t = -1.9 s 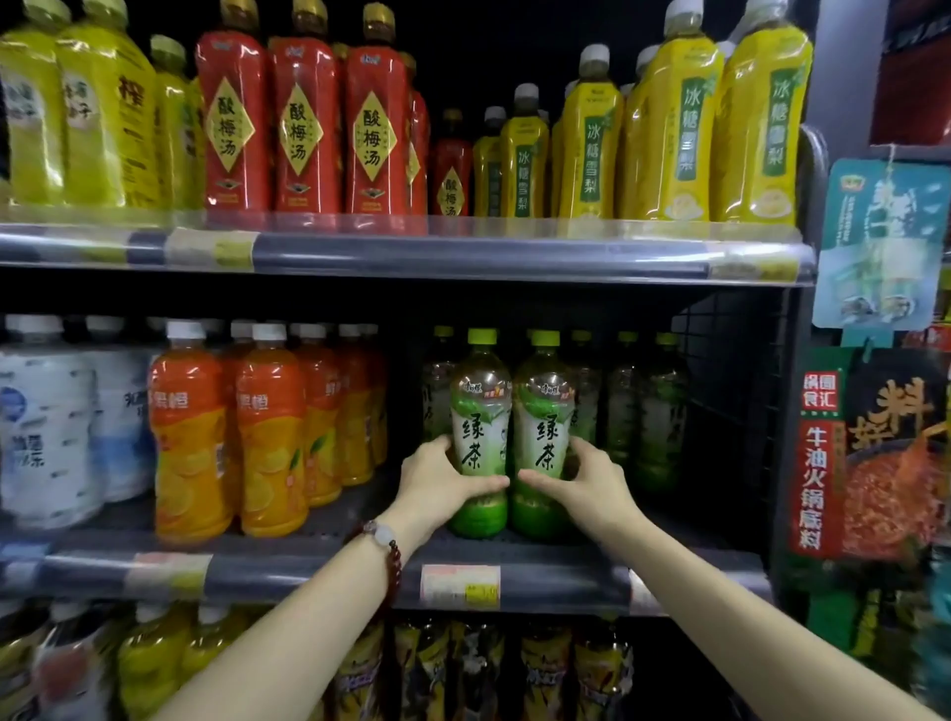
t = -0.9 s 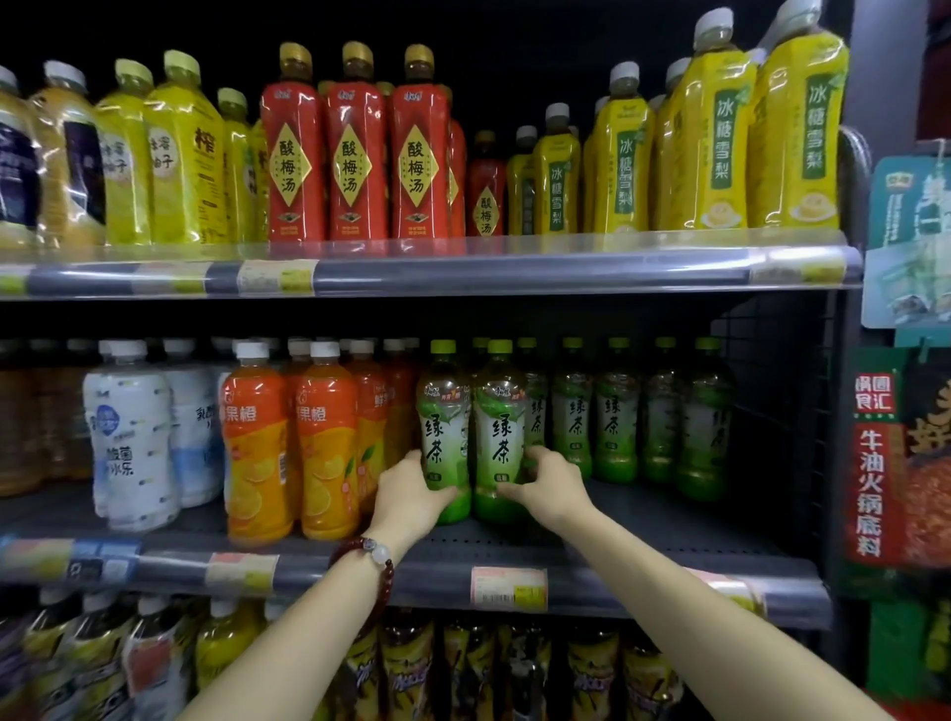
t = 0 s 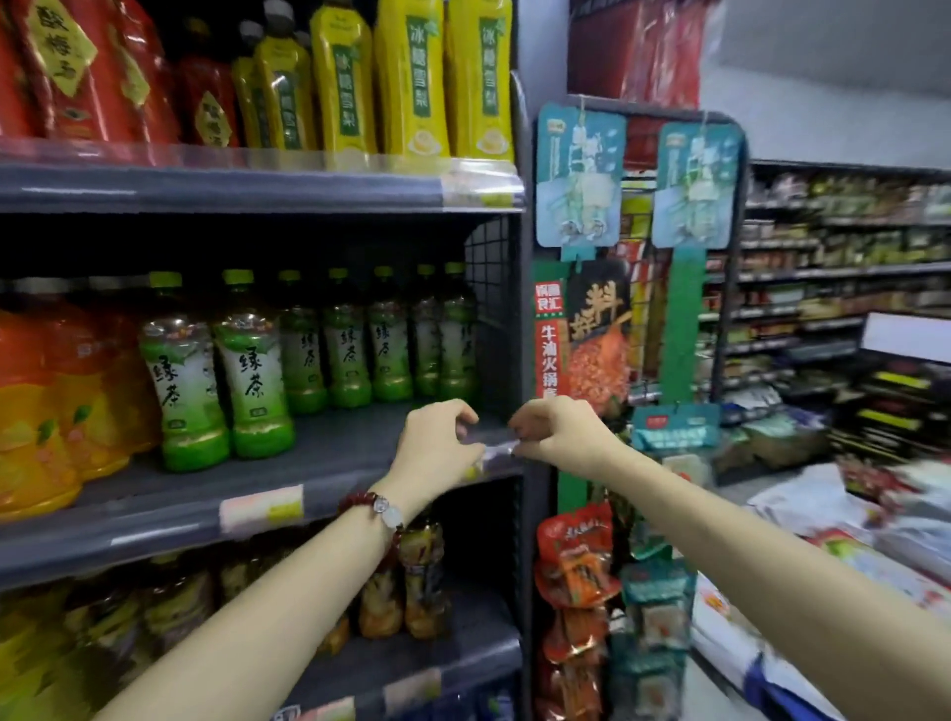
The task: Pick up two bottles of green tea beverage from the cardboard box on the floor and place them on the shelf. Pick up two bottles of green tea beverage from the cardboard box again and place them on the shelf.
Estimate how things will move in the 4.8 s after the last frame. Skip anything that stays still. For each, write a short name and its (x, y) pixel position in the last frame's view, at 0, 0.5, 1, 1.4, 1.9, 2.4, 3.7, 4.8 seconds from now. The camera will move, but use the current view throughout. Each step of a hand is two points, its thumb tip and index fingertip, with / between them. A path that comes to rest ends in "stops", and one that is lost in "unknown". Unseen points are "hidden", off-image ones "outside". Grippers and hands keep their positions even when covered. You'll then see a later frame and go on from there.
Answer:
left hand: (482, 443)/(478, 420) (628, 587)/(629, 562) outside outside outside outside outside outside
right hand: (518, 449)/(513, 428) (706, 617)/(705, 596) outside outside outside outside outside outside

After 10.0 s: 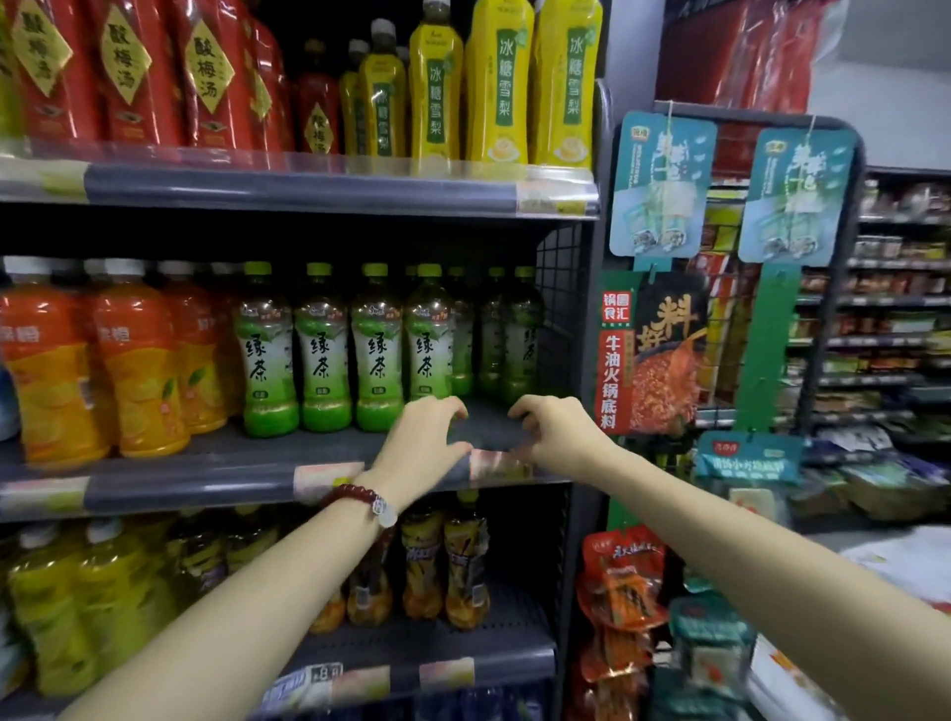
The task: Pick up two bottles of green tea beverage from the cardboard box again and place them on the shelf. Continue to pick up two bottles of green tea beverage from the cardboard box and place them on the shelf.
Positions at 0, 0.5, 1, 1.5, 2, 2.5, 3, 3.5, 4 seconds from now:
left hand: (473, 439)/(466, 410) (605, 588)/(596, 562) outside outside outside outside outside outside outside
right hand: (512, 444)/(510, 411) (655, 588)/(666, 557) outside outside outside outside outside outside outside

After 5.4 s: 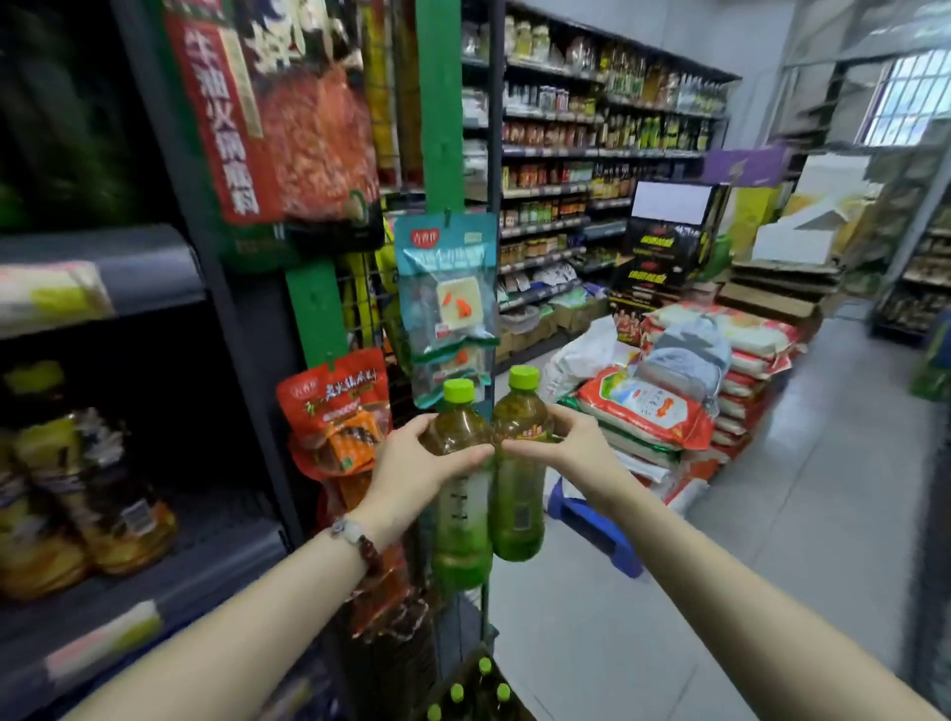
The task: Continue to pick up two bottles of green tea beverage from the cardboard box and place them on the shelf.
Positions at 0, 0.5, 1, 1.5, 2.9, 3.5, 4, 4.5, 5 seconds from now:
green tea bottle: (461, 485) (246, 259) outside outside outside outside outside outside outside
green tea bottle: (519, 465) (396, 252) (33, 57) outside outside outside (16, 52) (18, 51) (31, 59)
left hand: (495, 451)/(464, 425) (352, 209)/(332, 219) outside outside outside outside outside outside outside
right hand: (505, 449)/(510, 420) (393, 234)/(401, 220) outside outside outside/(24, 67) (20, 130)/(83, 104) (32, 131)/(117, 106) (67, 170)/(103, 131) (59, 210)/(80, 166)

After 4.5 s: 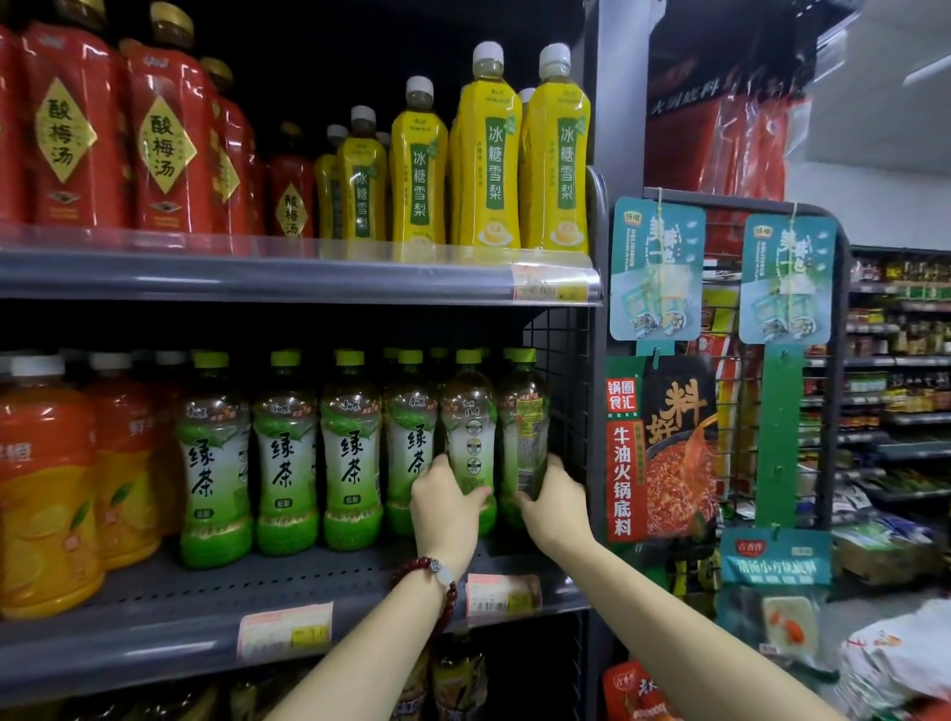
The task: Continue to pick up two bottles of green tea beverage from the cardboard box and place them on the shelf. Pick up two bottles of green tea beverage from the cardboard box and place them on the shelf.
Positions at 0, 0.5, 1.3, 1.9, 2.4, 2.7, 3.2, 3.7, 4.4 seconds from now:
left hand: (487, 483)/(445, 460) (480, 530)/(463, 497) outside outside outside outside outside outside outside
right hand: (519, 492)/(536, 461) (528, 538)/(534, 499) outside/(748, 719) outside outside outside outside outside outside

